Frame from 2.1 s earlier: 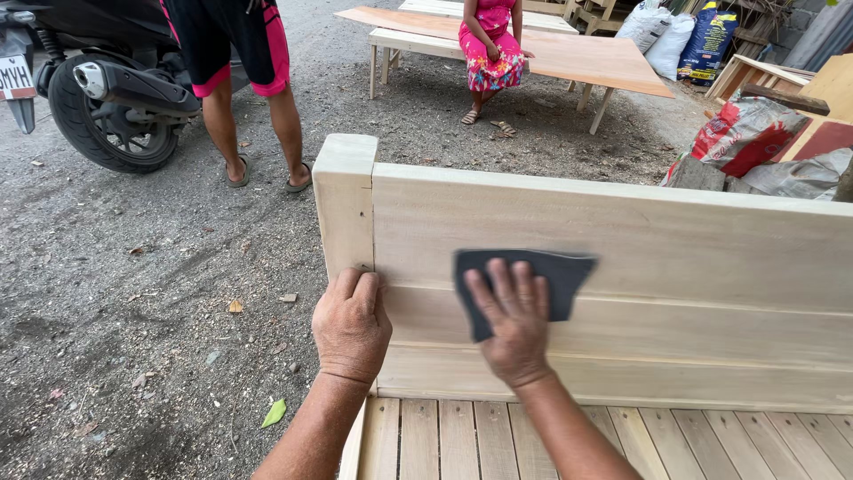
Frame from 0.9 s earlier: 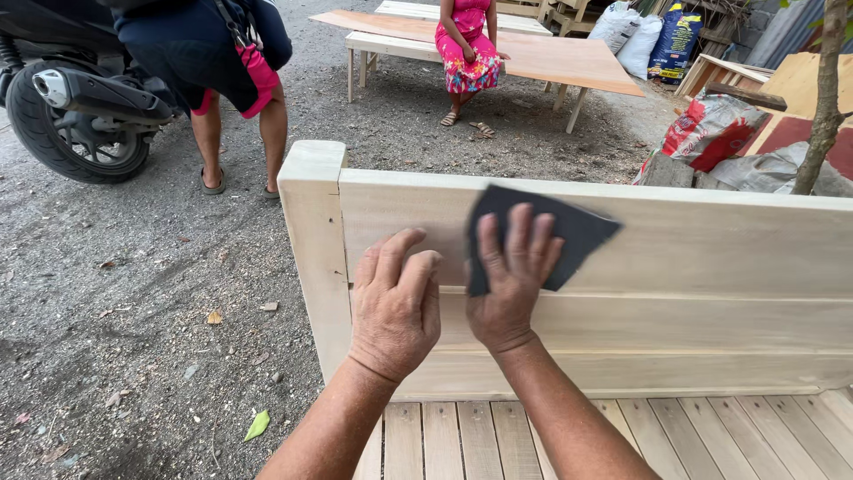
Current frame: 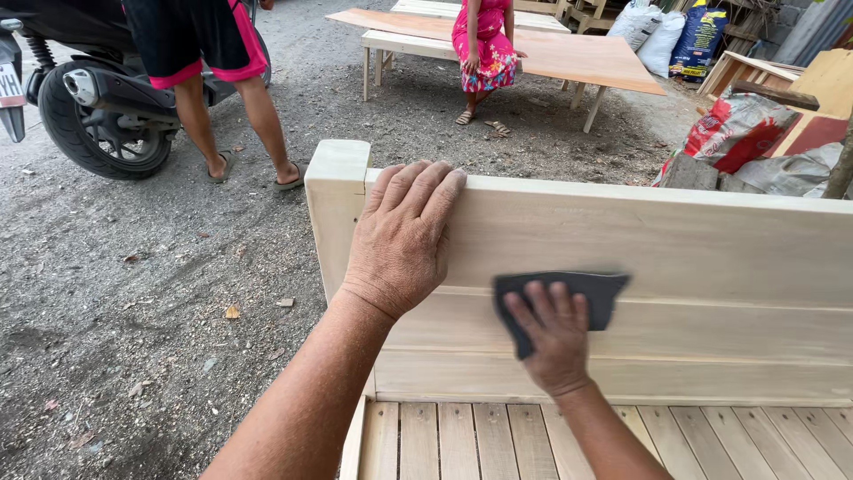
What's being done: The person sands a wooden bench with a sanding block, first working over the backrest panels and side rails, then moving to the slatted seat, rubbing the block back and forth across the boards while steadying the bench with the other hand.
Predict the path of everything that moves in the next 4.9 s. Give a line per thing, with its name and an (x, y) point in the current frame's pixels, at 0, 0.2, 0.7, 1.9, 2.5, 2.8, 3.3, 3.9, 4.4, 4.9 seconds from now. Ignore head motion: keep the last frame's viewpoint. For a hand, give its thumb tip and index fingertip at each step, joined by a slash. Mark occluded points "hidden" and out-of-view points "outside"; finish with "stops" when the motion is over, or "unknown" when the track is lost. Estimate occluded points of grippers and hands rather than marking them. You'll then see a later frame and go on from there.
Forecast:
dark gray sandpaper sheet: (557, 301) (649, 297) (654, 277) (431, 153) (409, 133) (410, 148) (420, 152) (421, 164) (424, 175) (466, 169)
left hand: (445, 222)/(458, 170) (460, 204)/(468, 162) (460, 202)/(462, 165) (409, 173)/(395, 106) (386, 177)/(386, 126) (340, 171)/(337, 121) (360, 188)/(345, 135) (350, 199)/(336, 153) (337, 195)/(325, 149) (398, 201)/(389, 150)
right hand: (518, 319)/(507, 289) (594, 306)/(619, 274) (595, 292)/(621, 259) (335, 192)/(342, 161) (321, 166)/(339, 169) (334, 204)/(318, 180) (347, 205)/(325, 163) (351, 205)/(345, 156) (352, 209)/(336, 160) (398, 188)/(393, 164)

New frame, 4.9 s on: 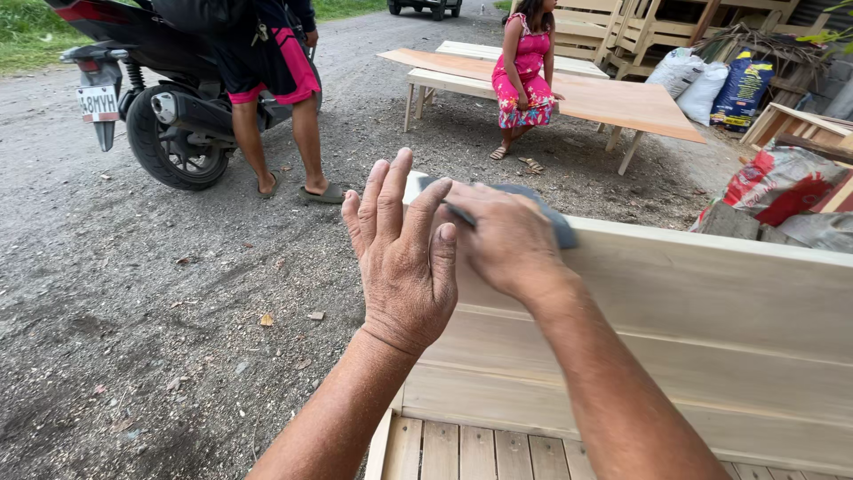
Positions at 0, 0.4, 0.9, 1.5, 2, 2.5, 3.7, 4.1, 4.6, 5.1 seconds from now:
dark gray sandpaper sheet: (507, 203) outside (755, 262) (799, 273) outside outside (594, 253) (485, 265) outside outside
left hand: (446, 226)/(441, 181) (482, 233)/(476, 202) (518, 249)/(506, 215) (582, 254)/(555, 222) (588, 262)/(555, 228) (537, 274)/(553, 209) (413, 234)/(422, 191) (410, 232)/(420, 196) (488, 240)/(480, 200) (560, 234)/(527, 227)
right hand: (443, 215)/(439, 193) (810, 237)/(826, 252) (685, 245)/(684, 227) (732, 262)/(735, 241) (832, 261)/(850, 245) (831, 264)/outside (557, 265)/(538, 232) (456, 291)/(436, 255) outside (809, 300)/outside

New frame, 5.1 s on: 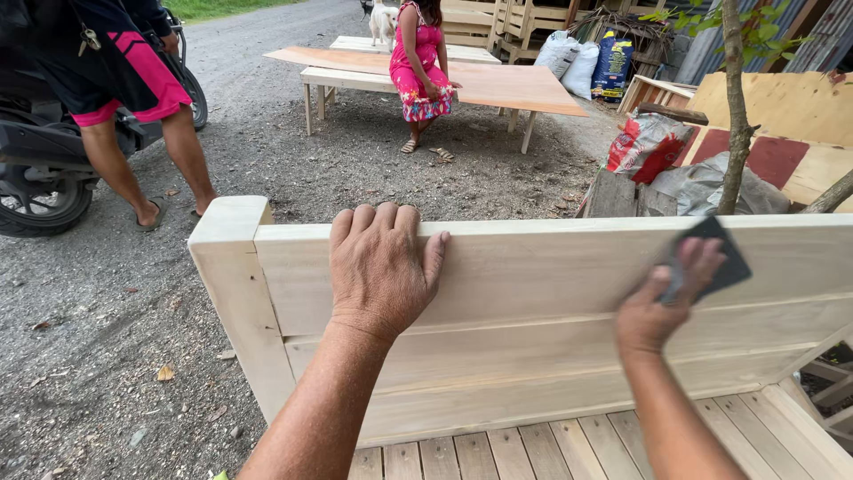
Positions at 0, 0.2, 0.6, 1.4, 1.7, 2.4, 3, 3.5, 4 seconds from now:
dark gray sandpaper sheet: (702, 261) (770, 265) (739, 277) (729, 272) (752, 270) (784, 267) (781, 267) (799, 257) (805, 237)
right hand: (666, 256)/(702, 221) (763, 238)/(794, 223) (730, 264)/(770, 246) (730, 259)/(752, 243) (747, 261)/(740, 256) (767, 261)/(756, 258) (770, 256)/(758, 253) (788, 246)/(778, 241) (801, 216)/(832, 196)

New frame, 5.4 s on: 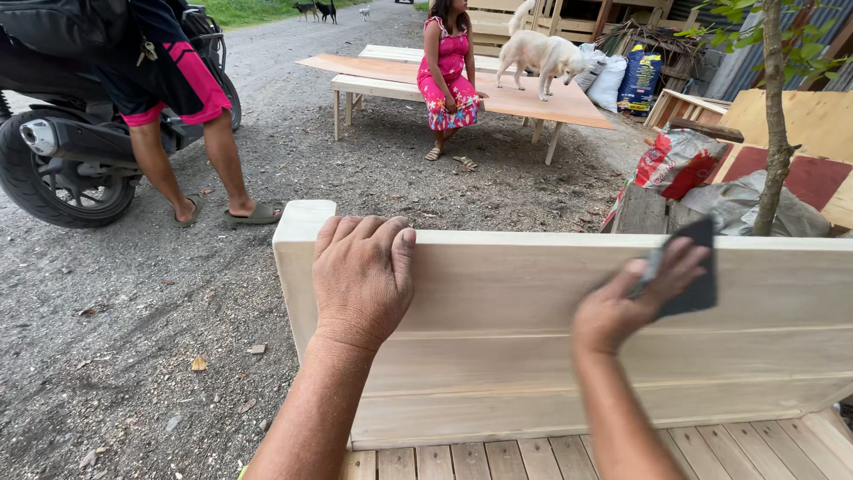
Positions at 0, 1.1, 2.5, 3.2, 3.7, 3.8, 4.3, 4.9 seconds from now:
dark gray sandpaper sheet: (680, 271) (491, 303) (478, 355) (479, 368) (450, 383) (469, 386) (450, 388) (421, 384)
left hand: (403, 231)/(400, 227) (373, 200)/(387, 213) (419, 224)/(392, 234) (420, 224)/(397, 231) (412, 243)/(395, 215) stops
right hand: (639, 262)/(684, 239) (469, 332)/(438, 311) (473, 377)/(432, 360) (474, 391)/(436, 378) (445, 413)/(410, 394) (470, 411)/(431, 393) (456, 417)/(415, 396) (422, 416)/(387, 393)

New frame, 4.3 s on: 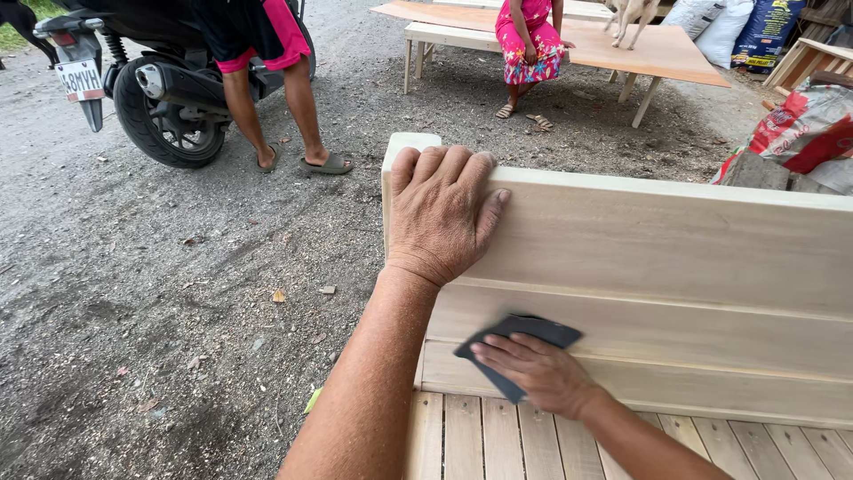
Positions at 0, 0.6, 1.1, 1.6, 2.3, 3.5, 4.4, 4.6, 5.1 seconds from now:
dark gray sandpaper sheet: (514, 348) (487, 340) (467, 337) (559, 346) (578, 327) (544, 368) (509, 389) (461, 386) (470, 388)
right hand: (518, 377)/(479, 351) (485, 371)/(452, 344) (455, 369)/(428, 343) (548, 372)/(515, 342) (546, 348)/(529, 316) (537, 389)/(505, 367) (500, 411)/(468, 389) (449, 407)/(420, 380) (472, 406)/(434, 386)

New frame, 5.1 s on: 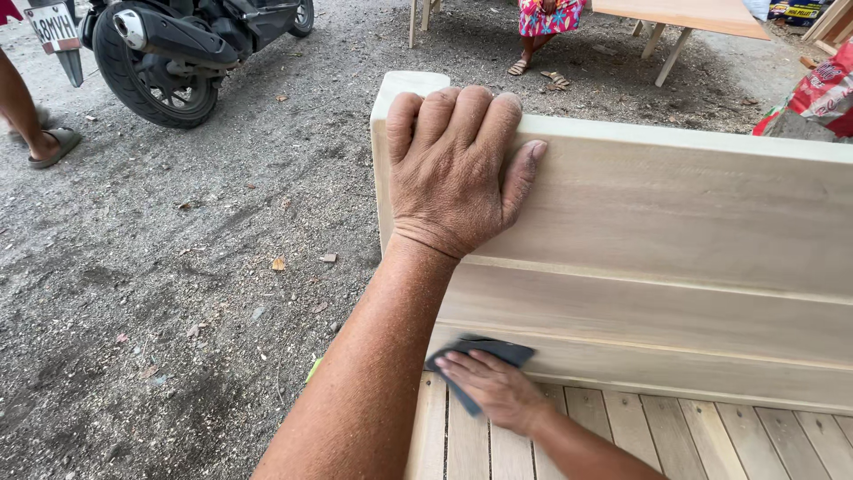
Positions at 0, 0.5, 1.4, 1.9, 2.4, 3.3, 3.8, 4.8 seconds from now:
dark gray sandpaper sheet: (476, 364) (617, 375) (476, 366) (473, 364) (492, 369) (508, 364) (485, 361) (521, 367)
left hand: (537, 138)/(504, 110) (522, 135)/(495, 107) (529, 137)/(496, 115) (533, 137)/(504, 108) (540, 136)/(508, 110) (453, 329)/(457, 279) (452, 429)/(438, 371) (472, 437)/(470, 378)
right hand: (477, 383)/(438, 361) (608, 393)/(568, 365) (464, 391)/(436, 357) (458, 389)/(430, 355) (477, 394)/(449, 359) (492, 389)/(462, 358) (481, 390)/(449, 359) (513, 393)/(478, 362)

